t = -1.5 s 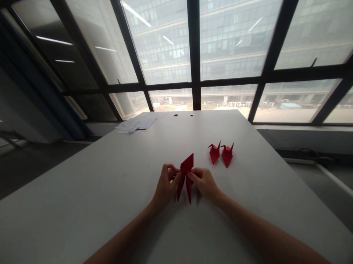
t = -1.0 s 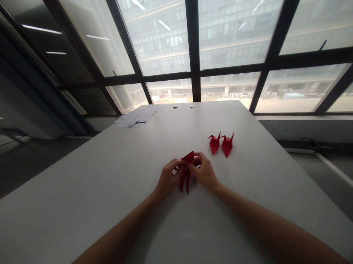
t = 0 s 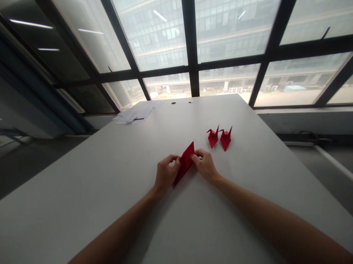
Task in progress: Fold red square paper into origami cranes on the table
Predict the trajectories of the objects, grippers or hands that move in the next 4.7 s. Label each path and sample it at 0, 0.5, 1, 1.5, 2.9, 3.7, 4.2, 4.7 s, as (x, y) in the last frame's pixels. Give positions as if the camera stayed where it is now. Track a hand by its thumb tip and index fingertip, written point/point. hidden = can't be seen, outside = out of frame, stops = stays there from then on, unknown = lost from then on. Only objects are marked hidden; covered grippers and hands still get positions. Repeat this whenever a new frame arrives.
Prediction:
red origami paper (crane/square sheet): (185, 163) (187, 164) (180, 161) (180, 162) (182, 156) (183, 155) (186, 153) (187, 153)
left hand: (179, 159)/(182, 159) (183, 160)/(182, 158) (178, 155)/(173, 151) (176, 157)/(174, 150) (179, 156)/(181, 157) (172, 153)/(175, 160) (174, 155)/(178, 150) (182, 160)/(182, 158)
right hand: (192, 154)/(192, 159) (192, 151)/(190, 156) (192, 152)/(189, 152) (190, 156)/(188, 155) (185, 159)/(184, 156) (187, 157)/(184, 158) (195, 149)/(192, 156) (194, 150)/(192, 152)

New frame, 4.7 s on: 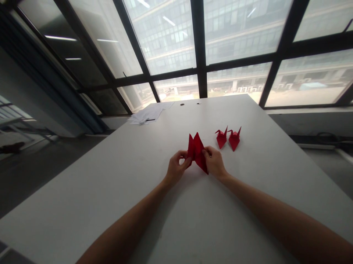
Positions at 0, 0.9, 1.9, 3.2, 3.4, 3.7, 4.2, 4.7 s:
left hand: (192, 158)/(192, 156) (187, 155)/(189, 148) (188, 158)/(189, 157) (186, 158)/(191, 159) (184, 155)/(187, 156) (188, 158)/(189, 154) (196, 166)/(198, 167) (178, 174)/(184, 173)
right hand: (203, 149)/(201, 151) (202, 150)/(200, 148) (197, 157)/(196, 153) (209, 148)/(206, 149) (212, 147)/(209, 150) (212, 147)/(211, 150) stops

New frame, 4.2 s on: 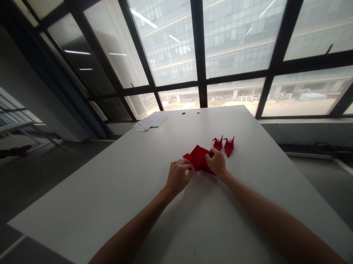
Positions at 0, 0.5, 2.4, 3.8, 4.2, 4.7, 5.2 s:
red origami paper (crane/square sheet): (199, 159) (196, 161) (184, 151) (191, 152) (192, 164) (193, 167) (184, 171)
left hand: (194, 169)/(196, 170) (178, 176)/(183, 175) (170, 154)/(171, 156) (184, 167)/(185, 169) (189, 167)/(193, 165) (193, 173)/(190, 159) (146, 152)/(143, 144)
right hand: (208, 154)/(209, 157) (207, 154)/(207, 158) (198, 152)/(203, 152) (204, 154)/(207, 147) (202, 155)/(205, 147) (201, 158)/(201, 151) (186, 183)/(180, 185)

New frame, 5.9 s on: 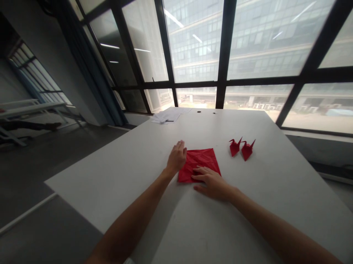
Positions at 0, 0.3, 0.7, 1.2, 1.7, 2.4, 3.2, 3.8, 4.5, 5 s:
red origami paper (crane/square sheet): (199, 164) (196, 168) (194, 168) (204, 179) (210, 177) (212, 174) (215, 177) stops
red origami paper crane: (247, 151) (247, 151) (247, 151) (247, 151) (247, 151) (246, 150) (208, 160) stops
left hand: (187, 150)/(185, 144) (199, 161)/(197, 152) (200, 162)/(197, 152) (211, 173)/(212, 160) (195, 149)/(197, 145) (196, 151)/(202, 152) (203, 155)/(202, 156) (200, 154)/(199, 154) (208, 160)/(205, 157) (208, 157)/(208, 157)

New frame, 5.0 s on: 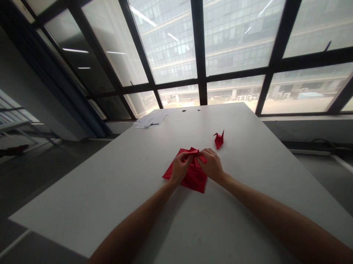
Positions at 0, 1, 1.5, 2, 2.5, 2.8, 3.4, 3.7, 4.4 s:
left hand: (194, 156)/(194, 155) (191, 156)/(194, 159) (194, 157)/(197, 160) (194, 157)/(192, 161) (196, 156)/(193, 154) (195, 157)/(191, 153) (195, 158)/(190, 153) (192, 156)/(187, 155) (190, 154)/(189, 152)
right hand: (198, 157)/(196, 158) (201, 151)/(200, 152) (206, 147)/(206, 147) (197, 154)/(199, 158) (197, 156)/(198, 159) (198, 154)/(198, 154) (199, 157)/(197, 155) (202, 153)/(199, 155) (204, 152)/(202, 152)

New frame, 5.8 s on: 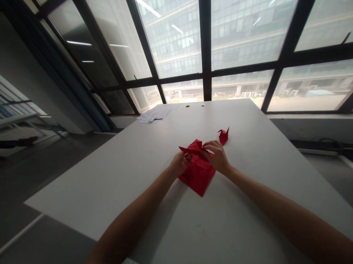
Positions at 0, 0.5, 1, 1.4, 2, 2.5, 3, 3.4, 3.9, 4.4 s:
red origami paper crane: (196, 151) (200, 145) (200, 146) (201, 147) (198, 149) (202, 149) (195, 149) (191, 150) (200, 148) (203, 148)
left hand: (191, 149)/(188, 151) (198, 150)/(191, 147) (194, 150)/(196, 151) (198, 154)/(198, 152) (189, 145)/(191, 146) (192, 147)/(191, 145) (184, 145)/(185, 148) (183, 143)/(184, 146) (190, 149)/(186, 143) (192, 146)/(190, 144)
right hand: (202, 152)/(201, 150) (204, 147)/(203, 148) (204, 149)/(203, 149) (204, 149)/(203, 151) (204, 151)/(204, 153) (207, 147)/(206, 147) (203, 151)/(200, 151) (200, 152)/(197, 153) (210, 145)/(207, 144) (213, 144)/(212, 141)

